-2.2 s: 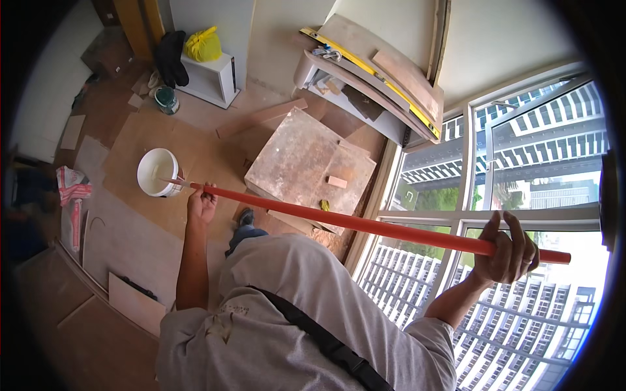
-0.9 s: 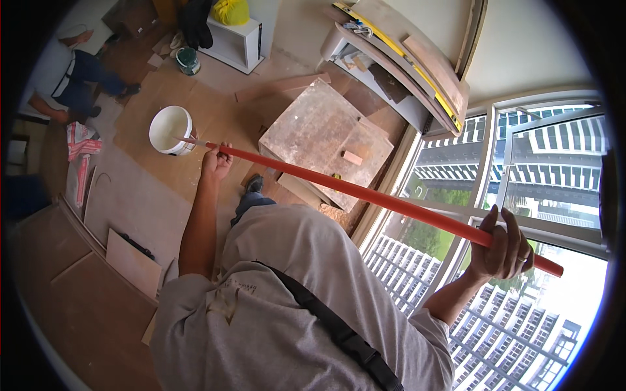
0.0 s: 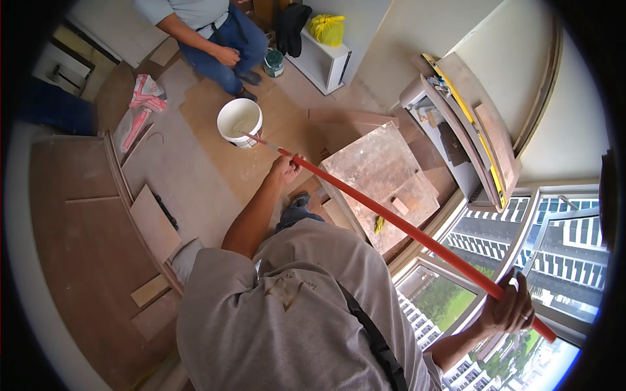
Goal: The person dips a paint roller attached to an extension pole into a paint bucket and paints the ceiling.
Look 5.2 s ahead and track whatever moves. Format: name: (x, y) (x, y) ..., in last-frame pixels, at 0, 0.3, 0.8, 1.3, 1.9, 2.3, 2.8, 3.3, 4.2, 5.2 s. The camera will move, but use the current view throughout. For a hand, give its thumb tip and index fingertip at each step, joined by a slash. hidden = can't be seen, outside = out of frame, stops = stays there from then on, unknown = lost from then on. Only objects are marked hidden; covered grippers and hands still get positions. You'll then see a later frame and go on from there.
paint roller on orange extension pole: (372, 204) (372, 207) (377, 211) (384, 226) (384, 241) (380, 236) (379, 232) (371, 225) (384, 238) (373, 221)
left hand: (291, 150)/(295, 150) (289, 151)/(294, 151) (289, 149)/(294, 149) (287, 154)/(291, 153) (284, 158)/(287, 156) (286, 159)/(289, 158) (286, 156)/(290, 155) (289, 156)/(292, 157) (291, 155)/(297, 163) (292, 150)/(301, 158)
right hand: (514, 267)/(509, 284) (521, 272)/(514, 290) (520, 266)/(511, 284) (513, 276)/(506, 296) (515, 295)/(504, 315) (512, 294)/(503, 313) (500, 285)/(492, 302) (489, 281)/(481, 300) (504, 296)/(496, 314) (507, 289)/(500, 304)

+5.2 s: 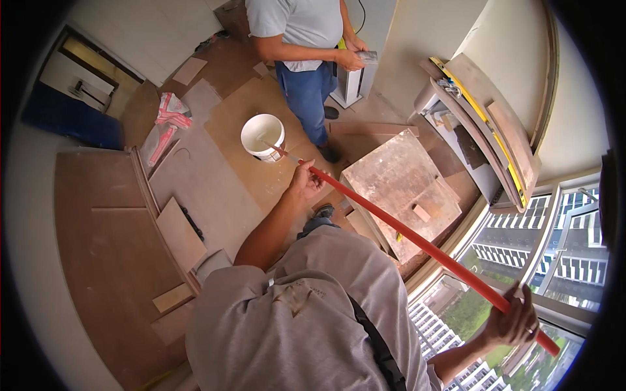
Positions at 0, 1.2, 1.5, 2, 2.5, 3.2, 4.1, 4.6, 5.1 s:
paint roller on orange extension pole: (386, 218) (393, 225) (403, 241) (401, 241) (401, 235) (392, 227) (392, 235) (389, 262) (364, 240)
left hand: (311, 157)/(319, 165) (319, 163)/(326, 172) (314, 168)/(324, 177) (319, 173)/(326, 182) (314, 162)/(320, 171) (317, 163)/(325, 174) (313, 167)/(323, 172) (321, 189)/(330, 193) (325, 194)/(335, 196)
right hand: (526, 280)/(519, 298) (533, 293)/(524, 308) (523, 294)/(514, 311) (532, 303)/(522, 317) (529, 297)/(520, 312) (534, 293)/(529, 302) (557, 343)/(545, 357) unknown

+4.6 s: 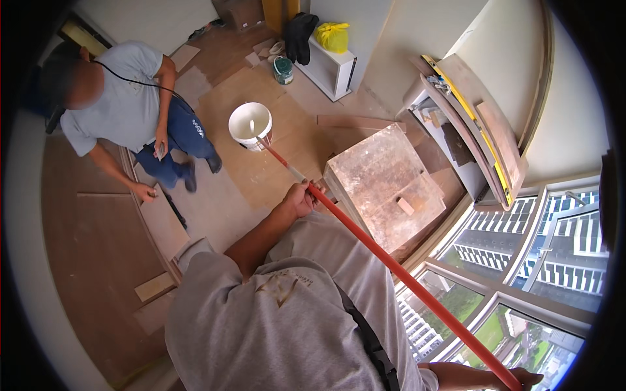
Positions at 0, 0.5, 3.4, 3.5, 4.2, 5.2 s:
paint roller on orange extension pole: (372, 246) (347, 223) outside (310, 3) (563, 78) hidden
left hand: (305, 176)/(314, 180) (309, 181)/(319, 184) outside outside unknown

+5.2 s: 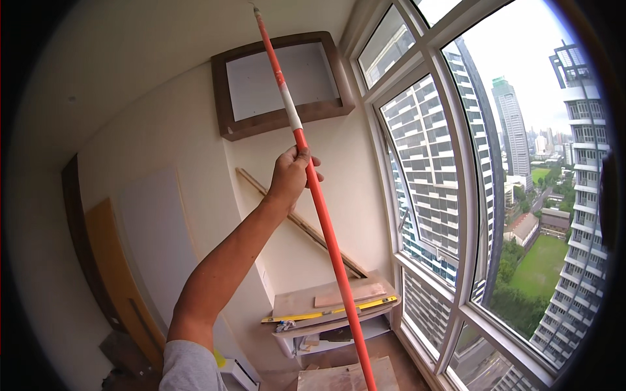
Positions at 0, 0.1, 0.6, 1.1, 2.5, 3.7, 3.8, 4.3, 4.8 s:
paint roller on orange extension pole: (318, 197) (317, 200) (316, 204) (313, 197) (333, 210) (331, 201) (332, 200) (339, 210) (354, 222)
left hand: (307, 144)/(314, 149) (308, 147)/(315, 153) (307, 160)/(310, 159) (302, 152)/(304, 151) (335, 190)/(331, 178) (325, 166)/(325, 160) (324, 165)/(324, 159) (347, 197)/(341, 180) (373, 231)/(357, 200)
right hand: outside outside outside (369, 387)/outside outside (384, 379)/(377, 387) (383, 377)/(377, 384) outside outside

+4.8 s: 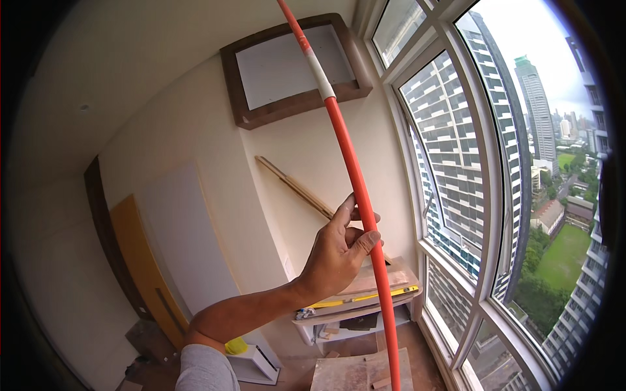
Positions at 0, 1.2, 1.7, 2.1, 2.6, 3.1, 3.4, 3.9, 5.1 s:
paint roller on orange extension pole: (367, 213) (343, 196) (346, 207) (346, 217) (334, 213) (324, 198) (323, 199) (319, 206) (307, 214)
left hand: (377, 229)/(362, 193) (335, 161)/(336, 152) (349, 211)/(339, 182) (350, 229)/(342, 195) (336, 214)/(333, 188) (315, 166)/(318, 153) (312, 165)/(316, 154) (313, 200)/(313, 177) (300, 203)/(300, 178)
right hand: outside (391, 379)/(389, 383) outside outside outside (376, 383)/(374, 385) (371, 379)/(370, 380) outside outside

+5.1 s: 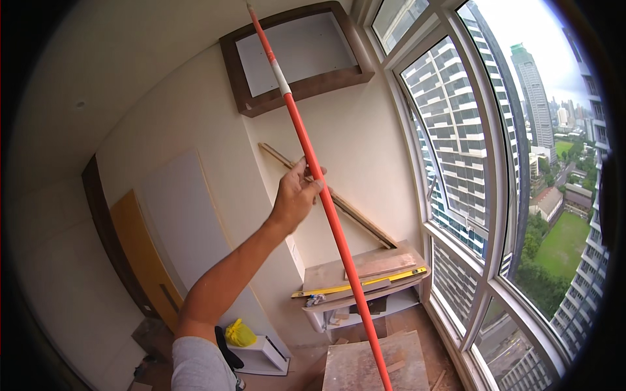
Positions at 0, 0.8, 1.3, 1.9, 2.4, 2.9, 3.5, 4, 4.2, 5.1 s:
paint roller on orange extension pole: (324, 193) (317, 181) (321, 191) (318, 206) (308, 191) (302, 182) (299, 189) (294, 211) (293, 217) (302, 212)
left hand: (321, 179)/(318, 156) (306, 148)/(311, 139) (320, 192)/(311, 162) (319, 217)/(308, 184) (303, 180)/(306, 161) (295, 153)/(300, 145) (296, 182)/(296, 159) (301, 227)/(290, 187) (303, 238)/(288, 194) (316, 243)/(311, 207)
right hand: outside (375, 365)/(375, 365) outside outside (376, 385)/outside (361, 363)/(360, 366) unknown

